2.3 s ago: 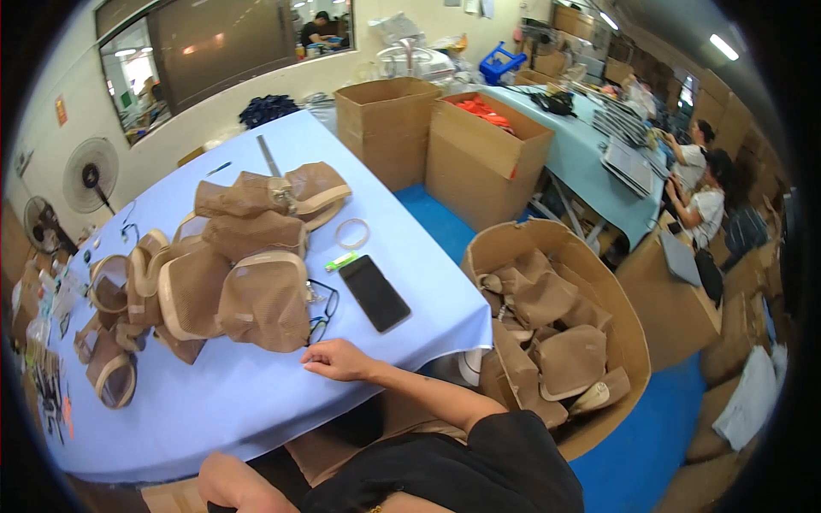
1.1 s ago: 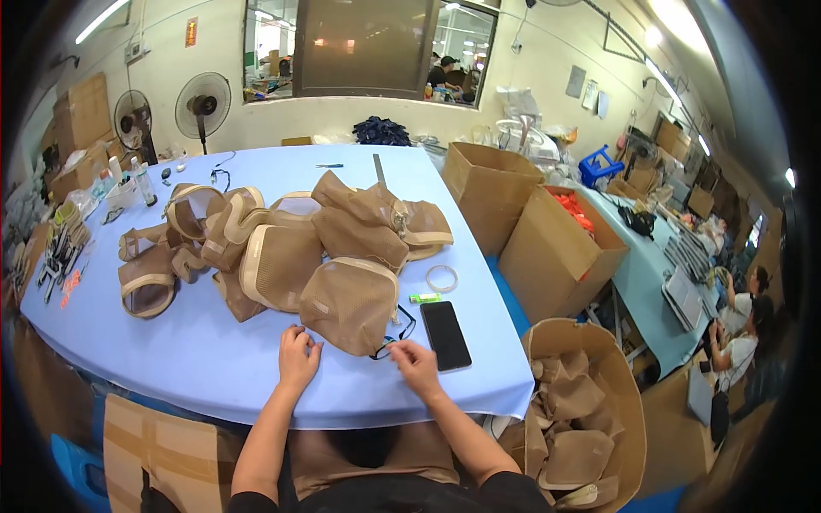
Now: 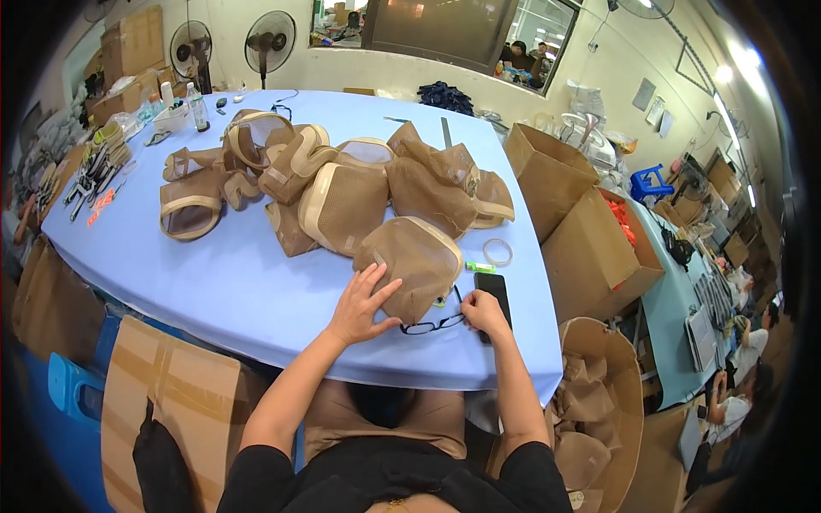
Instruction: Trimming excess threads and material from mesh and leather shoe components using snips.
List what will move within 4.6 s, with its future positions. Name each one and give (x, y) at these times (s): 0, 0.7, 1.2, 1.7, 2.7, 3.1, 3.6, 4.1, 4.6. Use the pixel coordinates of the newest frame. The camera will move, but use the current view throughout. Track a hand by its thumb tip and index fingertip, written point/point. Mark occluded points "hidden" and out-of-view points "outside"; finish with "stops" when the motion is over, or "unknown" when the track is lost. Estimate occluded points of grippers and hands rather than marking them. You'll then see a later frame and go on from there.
black-framed eyeglasses: (435, 324) (465, 363) (461, 432) (461, 490) hidden hidden hidden hidden hidden
brown mesh pouch with beige trim: (408, 265) (387, 247) (385, 246) (383, 248) (386, 251) (392, 260) (382, 249) (393, 259) (393, 252)
blue and green thread snips: (440, 301) (440, 301) (440, 301) (440, 301) (417, 316) (457, 303) (469, 290) (441, 288) (453, 269)
left hand: (399, 323)/(400, 284) (379, 298)/(374, 264) (373, 296)/(369, 264) (372, 297)/(371, 265) (361, 288)/(362, 276) (335, 275)/(344, 267) (335, 273)/(346, 278) (347, 279)/(347, 262) (345, 278)/(346, 278)
right hand: (465, 308)/(466, 311) (506, 349)/(505, 338) (526, 435)/(533, 417) (576, 506)/(602, 492) (437, 321)/(441, 317) (459, 315)/(466, 316) (468, 310)/(458, 311) (419, 301)/(424, 296) (436, 276)/(438, 276)

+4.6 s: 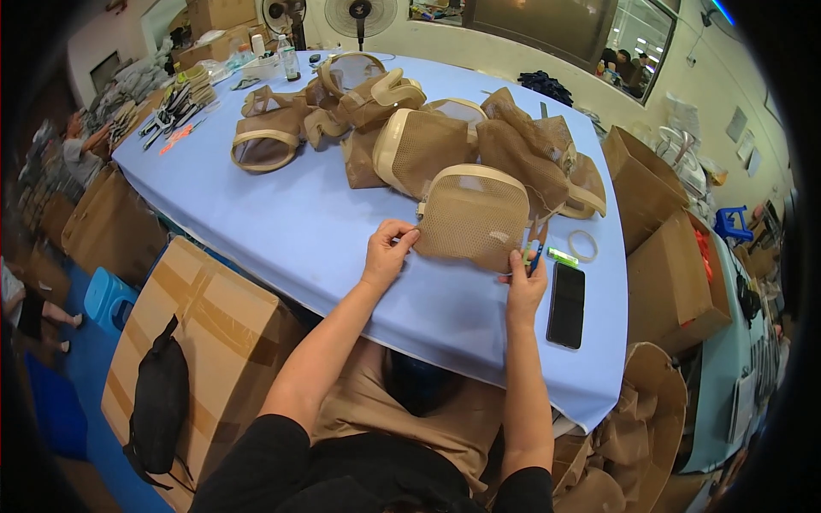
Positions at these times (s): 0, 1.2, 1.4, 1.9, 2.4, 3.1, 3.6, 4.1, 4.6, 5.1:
brown mesh pouch with beige trim: (473, 218) (455, 250) (462, 251) (458, 231) (449, 230) (456, 235) stops
blue and green thread snips: (534, 250) (544, 263) (529, 279) (519, 273) (509, 267) (516, 262) (516, 268) (525, 285) (505, 290) (503, 291)
left hand: (416, 234)/(417, 235) (374, 215)/(385, 219) (378, 211)/(384, 215) (392, 219)/(388, 206) (427, 279)/(408, 206) (426, 261)/(418, 226) (466, 268)/(461, 244) (461, 261)/(453, 254) stops
right hand: (515, 253)/(516, 254) (533, 261)/(523, 253) (531, 267)/(522, 258) (504, 270)/(498, 261) (493, 271)/(492, 267) (499, 264)/(498, 264) (496, 271)/(498, 269) (518, 292)/(530, 278) (511, 302)/(521, 280) (509, 304)/(516, 283)

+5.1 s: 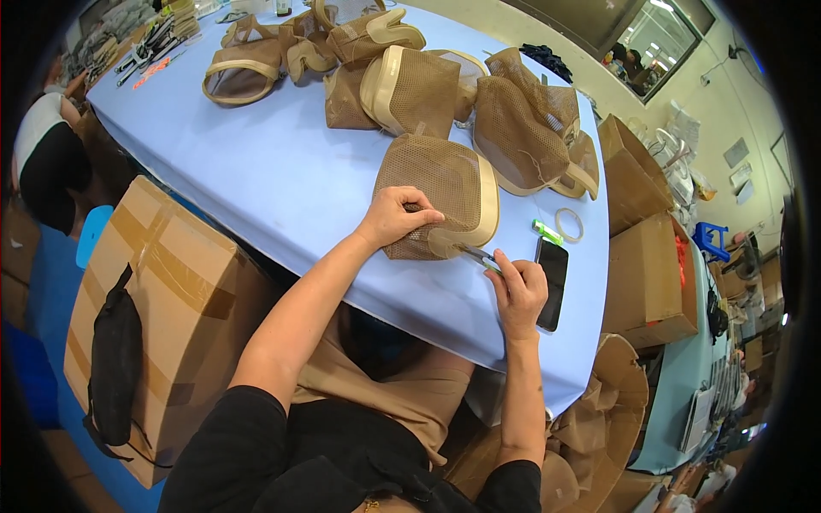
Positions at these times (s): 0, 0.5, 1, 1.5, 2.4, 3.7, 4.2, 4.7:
brown mesh pouch with beige trim: (437, 194) (438, 194) (438, 195) (437, 192) (478, 228) (473, 244) (448, 193) (455, 210)
blue and green thread snips: (486, 259) (481, 257) (479, 261) (459, 267) (499, 287) (517, 297) hidden hidden
left hand: (438, 218)/(430, 217) (441, 217)/(430, 216) (443, 218)/(433, 216) (440, 213)/(431, 211) (478, 222)/(465, 227) (469, 237)/(454, 243) (441, 189)/(433, 200) (449, 217)/(438, 224)
right hand: (489, 273)/(500, 253) (485, 271)/(495, 252) (482, 274)/(492, 258) (456, 279)/(473, 263) (490, 292)/(511, 282) (510, 312)/(537, 300) unknown

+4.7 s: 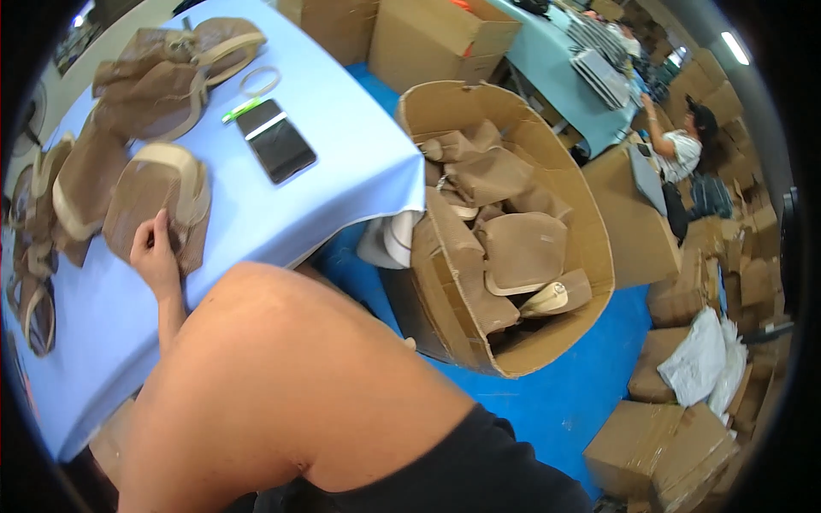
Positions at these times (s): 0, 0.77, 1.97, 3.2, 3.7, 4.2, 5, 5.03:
brown mesh pouch with beige trim: (158, 204) (161, 214) (164, 215) (129, 208) (136, 256) (129, 229) stops
blue and green thread snips: hidden (224, 173) (219, 196) (193, 144) (141, 192) (184, 206) (208, 209) (207, 209)
left hand: (159, 213)/(164, 225) (167, 219)/(172, 225) (166, 220)/(175, 229) (136, 257)/(126, 254) (117, 247)/(134, 218) (141, 229)/(144, 210) (133, 239)/(139, 217) (132, 239)/(139, 218)

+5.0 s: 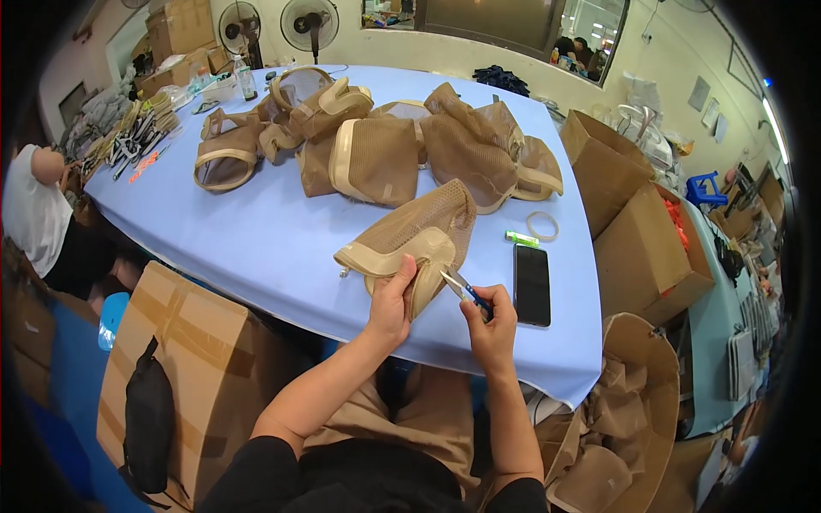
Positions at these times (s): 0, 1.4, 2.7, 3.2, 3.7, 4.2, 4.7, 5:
brown mesh pouch with beige trim: (409, 245) (412, 250) (419, 262) stops
blue and green thread snips: (467, 292) (479, 299) (466, 303) (486, 308) (460, 311) (486, 314) (468, 311) (467, 312)
left hand: (406, 254)/(418, 243) (406, 263)/(419, 251) (425, 287)/(435, 274) (422, 283)/(431, 267) (429, 294)/(439, 281) (423, 285)/(430, 269) unknown
right hand: (462, 301)/(473, 296) (472, 305)/(485, 299) (444, 300)/(463, 290) (472, 311)/(484, 303) (452, 303)/(461, 298) (475, 321)/(486, 312) (459, 318)/(475, 312) (458, 318)/(474, 313)

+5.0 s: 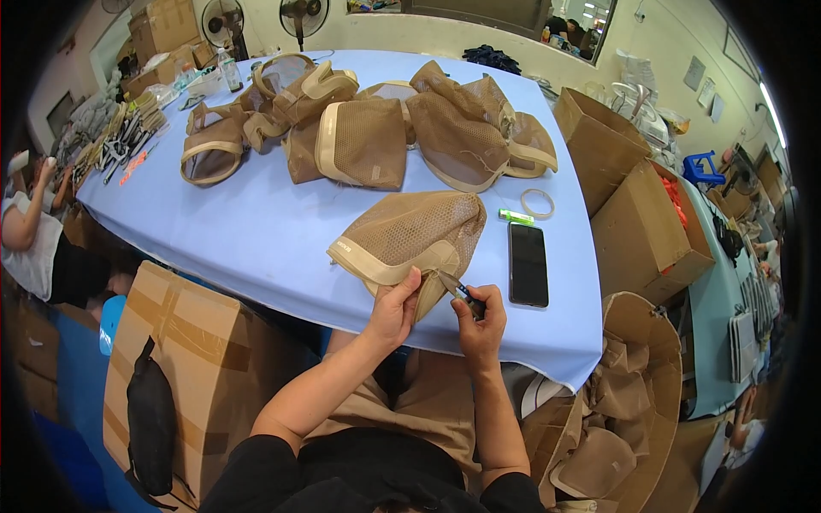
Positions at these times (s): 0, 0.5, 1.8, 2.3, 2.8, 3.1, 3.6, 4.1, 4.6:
blue and green thread snips: (462, 294) (462, 292) (476, 275) (485, 282) (469, 277) (468, 277) (444, 309) (467, 311) (474, 306)
right hand: (453, 301)/(469, 295) (455, 301)/(471, 296) (453, 271)/(467, 269) (472, 289)/(484, 280) (460, 285)/(477, 276) (461, 283)/(477, 277) (423, 306)/(439, 305) (449, 323)/(460, 309) (457, 309)/(469, 302)

